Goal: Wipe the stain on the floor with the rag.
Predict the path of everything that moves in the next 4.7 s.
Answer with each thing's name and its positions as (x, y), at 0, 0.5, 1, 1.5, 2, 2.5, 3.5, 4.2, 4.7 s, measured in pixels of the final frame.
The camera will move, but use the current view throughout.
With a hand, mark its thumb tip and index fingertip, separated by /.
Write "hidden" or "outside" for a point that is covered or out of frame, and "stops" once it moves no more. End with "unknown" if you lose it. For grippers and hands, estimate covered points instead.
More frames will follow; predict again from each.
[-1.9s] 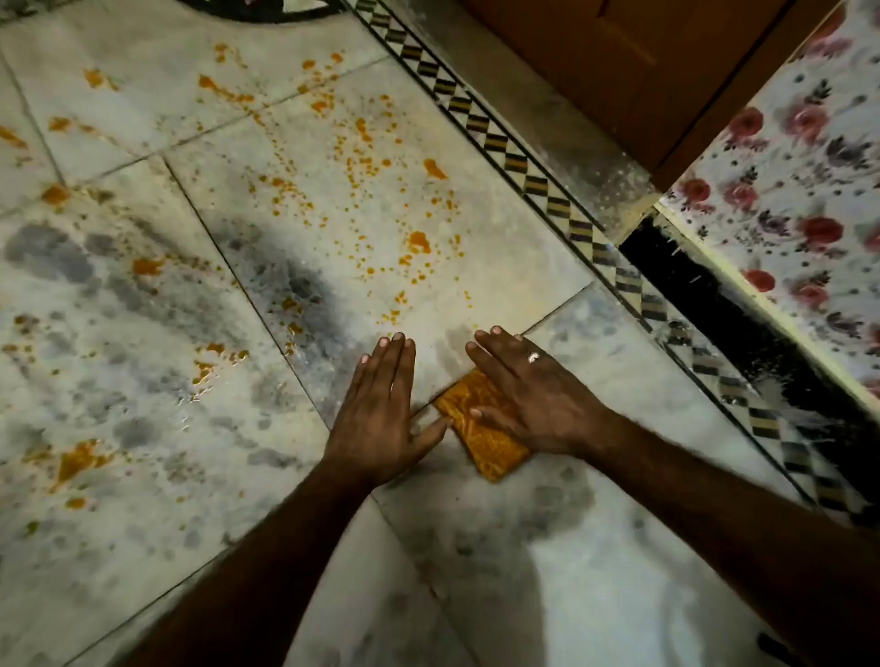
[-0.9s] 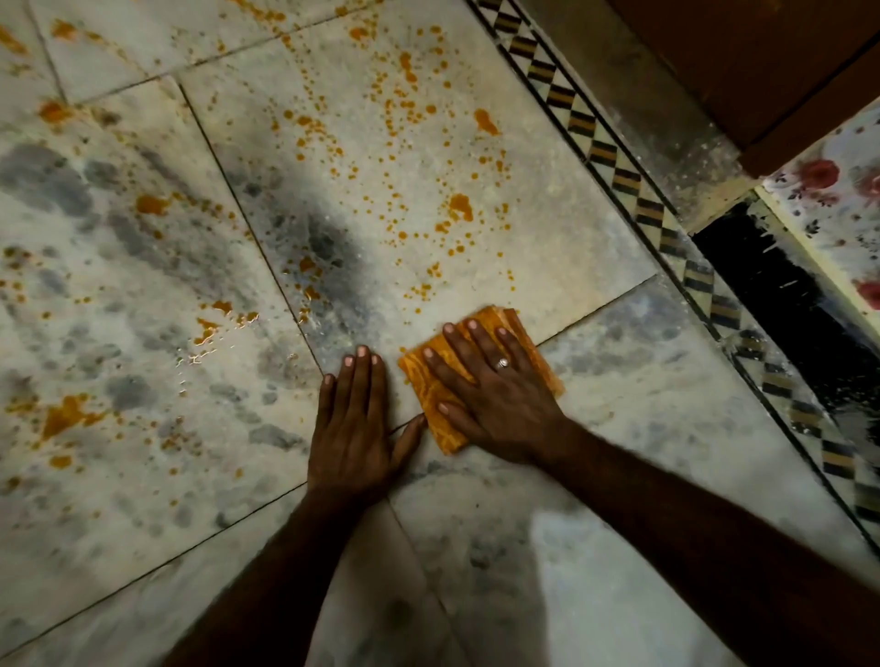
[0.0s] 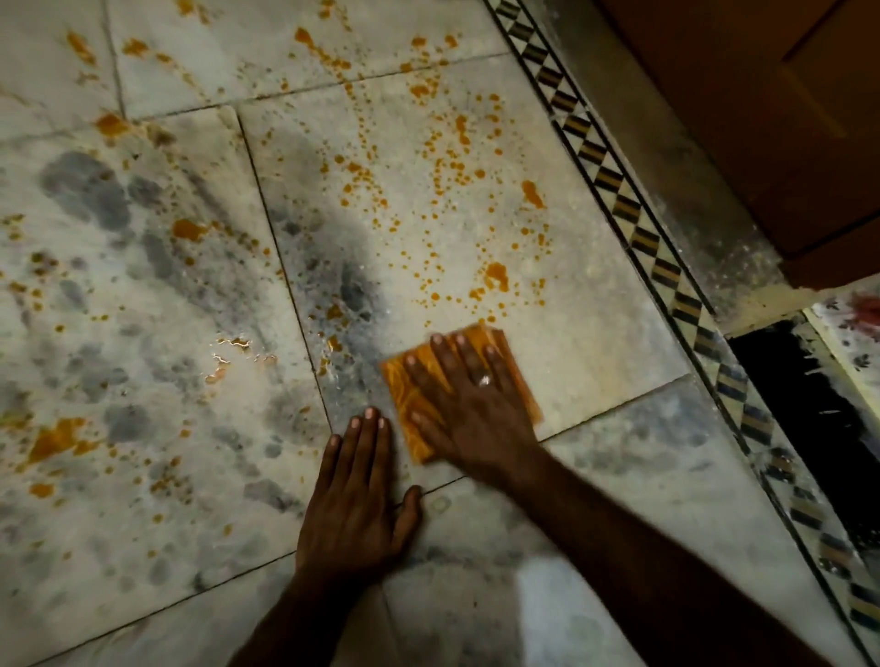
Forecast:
folded orange rag: (461, 393) (578, 410) (504, 347) (376, 473) (421, 433) (346, 369) (262, 526) (281, 442) (148, 447)
left hand: (411, 484)/(378, 423) (410, 485)/(378, 420) (385, 475)/(356, 425) (290, 501)/(249, 455) (267, 504)/(219, 458) (203, 512)/(156, 474) (125, 551)/(82, 512) (120, 552)/(76, 516) (88, 547)/(39, 523)
right hand: (420, 410)/(419, 356) (542, 409)/(567, 371) (472, 358)/(480, 309) (343, 502)/(332, 441) (396, 457)/(406, 396) (322, 385)/(331, 328) (239, 547)/(252, 475) (268, 461)/(292, 399) (145, 471)/(121, 407)

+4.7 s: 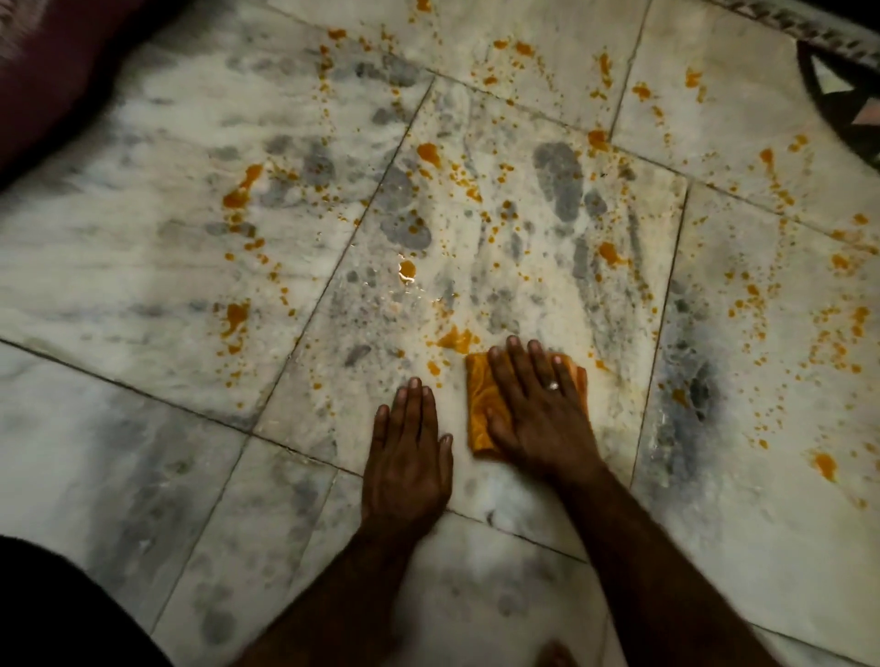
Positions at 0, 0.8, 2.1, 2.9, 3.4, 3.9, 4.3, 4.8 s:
folded orange rag: (528, 404) (509, 350) (331, 430) (286, 367) (334, 388) (322, 254) (290, 349) (319, 322)
left hand: (442, 435)/(420, 392) (313, 405)/(277, 371) (222, 383)/(179, 361) (186, 342)/(158, 317) (165, 324)/(135, 298) (163, 323)/(128, 297) stops
right hand: (492, 409)/(503, 352) (480, 350)/(497, 305) (291, 449)/(282, 393) (245, 388)/(233, 336) (296, 404)/(306, 349) (288, 255)/(298, 211) (252, 366)/(259, 314) (289, 336)/(307, 283)

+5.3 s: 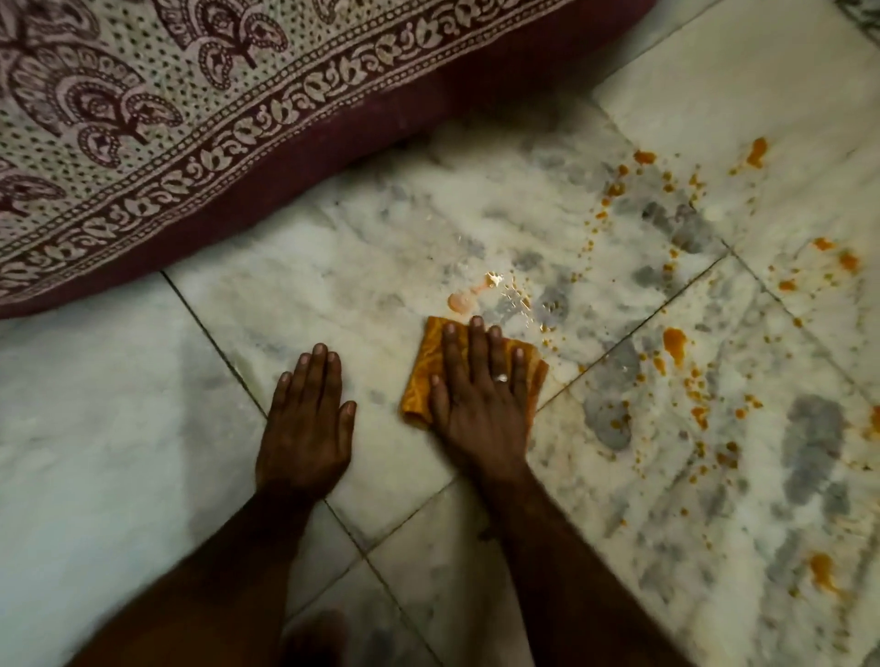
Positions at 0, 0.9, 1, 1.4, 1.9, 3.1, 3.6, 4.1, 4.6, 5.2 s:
folded orange rag: (474, 381) (531, 389) (501, 389) (548, 311) (531, 319) (521, 458) (651, 567) (657, 526) (643, 550) outside
left hand: (344, 399)/(325, 353) (410, 305)/(397, 261) (410, 303)/(398, 261) (410, 303)/(397, 260) (436, 317)/(430, 274) (491, 343)/(487, 297) (496, 347)/(486, 297) (593, 417)/(594, 370) (605, 441)/(610, 395) (653, 518)/(657, 461)
right hand: (442, 378)/(463, 330) (499, 385)/(533, 344) (465, 385)/(497, 340) (517, 305)/(549, 268) (500, 313)/(527, 273) (483, 441)/(524, 404) (619, 546)/(668, 524) (627, 502)/(674, 476) (611, 518)/(663, 493) (710, 643)/(770, 654)

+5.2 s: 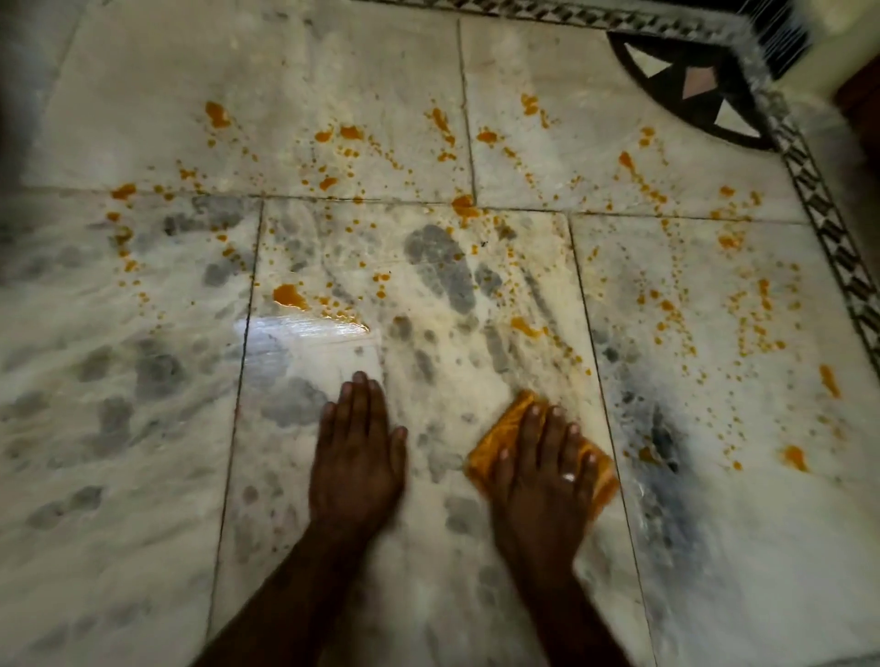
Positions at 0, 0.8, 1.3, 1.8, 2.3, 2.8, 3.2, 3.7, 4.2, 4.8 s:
folded orange rag: (542, 465) (567, 465) (653, 414) (593, 387) (684, 448) (769, 416) (712, 427) (790, 492) (877, 428) outside
left hand: (394, 426)/(363, 384) (488, 393)/(483, 352) (487, 390)/(480, 347) (488, 392)/(481, 347) (488, 390)/(476, 347) (570, 397)/(536, 356) (645, 433)/(619, 388) (657, 407)/(629, 364) (717, 404)/(696, 361) (722, 402)/(701, 360)
right hand: (510, 455)/(543, 414) (532, 456)/(563, 414) (627, 404)/(653, 374) (557, 383)/(566, 339) (650, 464)/(639, 413) (739, 419)/(746, 376) (681, 436)/(673, 387) (749, 488)/(754, 442) (846, 417)/(867, 389) (855, 419)/(876, 387)

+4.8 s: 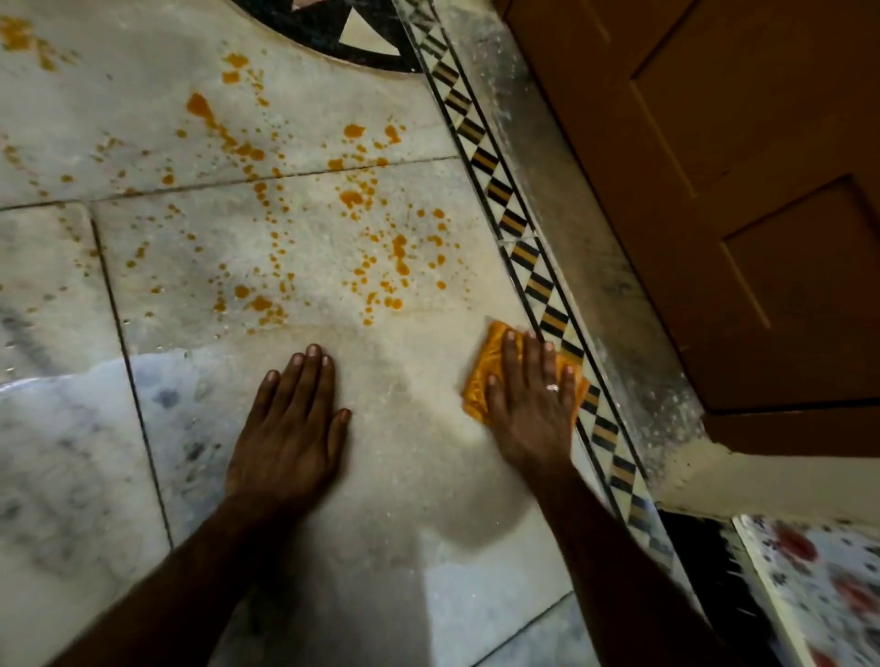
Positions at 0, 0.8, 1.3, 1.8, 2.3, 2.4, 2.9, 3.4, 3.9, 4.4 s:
folded orange rag: (525, 384) (501, 378) (405, 324) (367, 357) (445, 360) (406, 376) (456, 299) (422, 234) (345, 301) (329, 365)
left hand: (338, 411)/(320, 361) (285, 386)/(259, 338) (283, 389)/(260, 338) (283, 386)/(258, 338) (277, 367)/(240, 320) (274, 344)/(240, 300) (263, 318)/(237, 277) (263, 317)/(236, 277) (260, 313)/(233, 275) (135, 361)/(94, 320)
right hand: (494, 380)/(516, 337) (470, 375)/(496, 334) (371, 327)/(381, 279) (326, 367)/(331, 311) (409, 361)/(432, 316) (367, 384)/(383, 331) (426, 297)/(447, 258) (388, 230)/(405, 188) (301, 307)/(307, 258) (285, 378)/(294, 322)

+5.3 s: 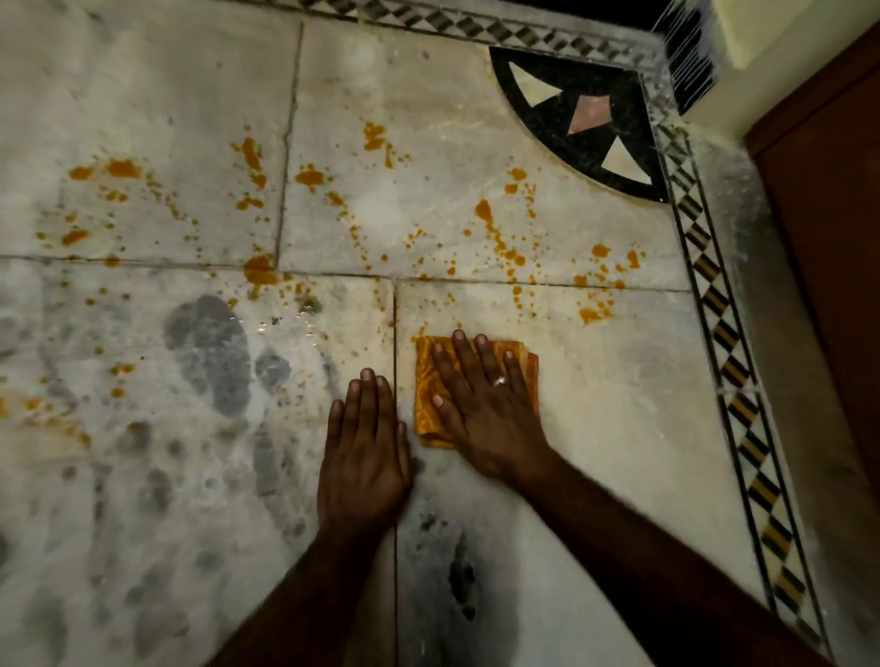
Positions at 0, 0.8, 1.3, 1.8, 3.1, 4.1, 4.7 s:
folded orange rag: (477, 392) (465, 405) (431, 341) (311, 361) (168, 406) (160, 325) (43, 319)
left hand: (395, 426)/(375, 383) (389, 429)/(374, 383) (289, 424)/(253, 385) (198, 438)/(154, 407) (42, 438)/outside outside outside
right hand: (441, 403)/(442, 354) (436, 427)/(428, 374) (399, 355)/(407, 303) (281, 390)/(269, 335) (122, 442)/(110, 381) (125, 346)/(127, 290) (4, 351)/outside

